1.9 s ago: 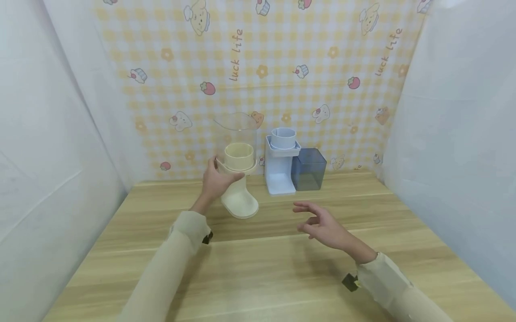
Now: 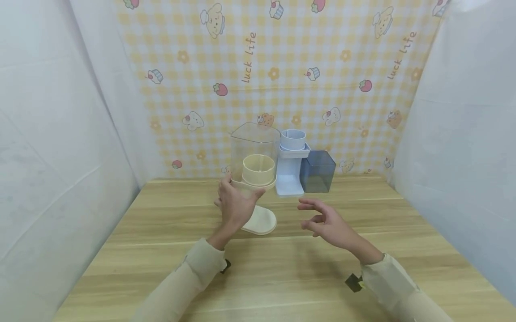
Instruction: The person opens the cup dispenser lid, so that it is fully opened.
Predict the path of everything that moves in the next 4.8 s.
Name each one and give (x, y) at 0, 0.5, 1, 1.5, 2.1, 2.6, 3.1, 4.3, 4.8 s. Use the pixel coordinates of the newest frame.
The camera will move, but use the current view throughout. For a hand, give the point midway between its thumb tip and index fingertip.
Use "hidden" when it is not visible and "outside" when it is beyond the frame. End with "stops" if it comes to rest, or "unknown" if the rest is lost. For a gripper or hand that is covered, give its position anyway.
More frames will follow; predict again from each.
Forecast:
right hand: (297, 213) (300, 213) (298, 213) (295, 207) (287, 194) (290, 168) (269, 142) (266, 148) (267, 150)

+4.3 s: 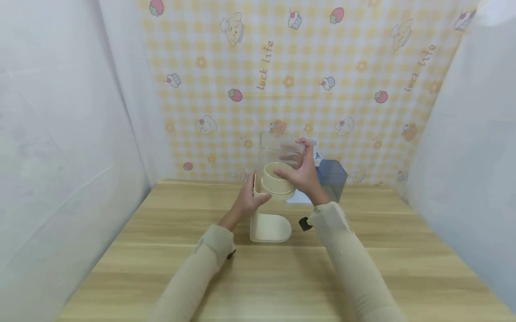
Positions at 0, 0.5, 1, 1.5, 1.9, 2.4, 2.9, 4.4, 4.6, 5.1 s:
right hand: (281, 155) (281, 156) (282, 157) (283, 158) (285, 158) (281, 157) (282, 159) (287, 149) (288, 147) (288, 142)

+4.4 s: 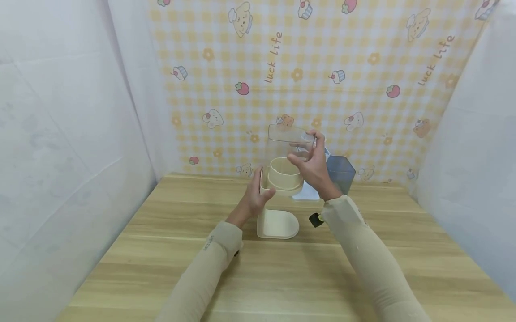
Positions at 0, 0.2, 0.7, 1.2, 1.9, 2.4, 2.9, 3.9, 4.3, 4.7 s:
clear plastic dispenser lid: (288, 152) (288, 151) (287, 151) (286, 152) (288, 151) (289, 150) (290, 151) (290, 150) (294, 145) (299, 142)
right hand: (295, 144) (296, 143) (296, 138) (294, 135) (292, 140) (294, 140) (296, 141) (299, 139) (307, 134) (315, 125)

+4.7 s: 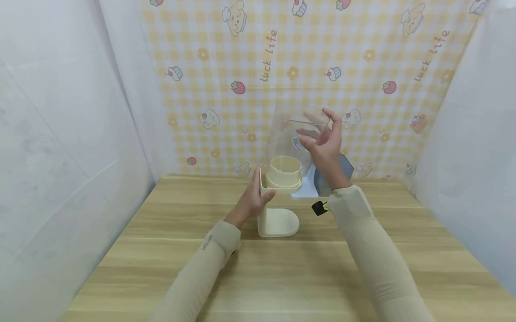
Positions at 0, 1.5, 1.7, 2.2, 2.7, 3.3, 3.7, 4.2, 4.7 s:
clear plastic dispenser lid: (295, 140) (346, 159) (350, 162) (345, 186) (342, 194) (345, 202) (348, 206) (348, 205) (345, 202)
right hand: (310, 122) (367, 142) (368, 148) (359, 174) (354, 187) (357, 193) stops

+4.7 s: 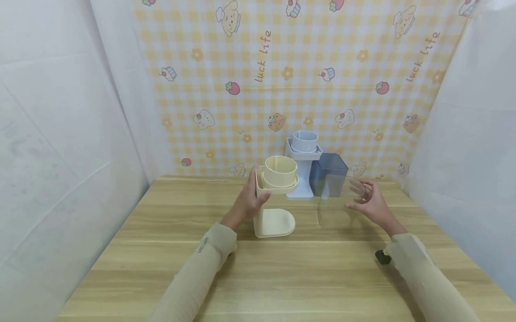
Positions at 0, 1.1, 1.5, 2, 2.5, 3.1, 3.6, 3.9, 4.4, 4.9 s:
cream cup dispenser stand: (277, 191) (279, 193) (281, 190) (284, 190) (286, 191) (290, 193) (292, 194) (294, 192) (301, 189) (305, 188)
left hand: (262, 177) (264, 179) (268, 181) (271, 183) (272, 183) (273, 179) (273, 178) (275, 177) (290, 177) (296, 175)
right hand: (353, 193) (354, 186) (356, 187) (363, 188) (363, 191) (365, 193) (366, 197) (368, 198) stops

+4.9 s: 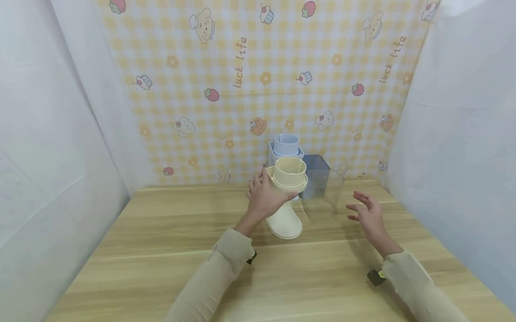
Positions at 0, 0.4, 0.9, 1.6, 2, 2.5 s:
cream cup dispenser stand: (286, 191) (289, 190) (294, 190) (298, 188) (296, 189) (295, 190)
left hand: (277, 178) (281, 179) (289, 178) (292, 177) (280, 182) (267, 193)
right hand: (352, 199) (347, 200) (342, 199) (344, 200) (338, 200) (323, 199)

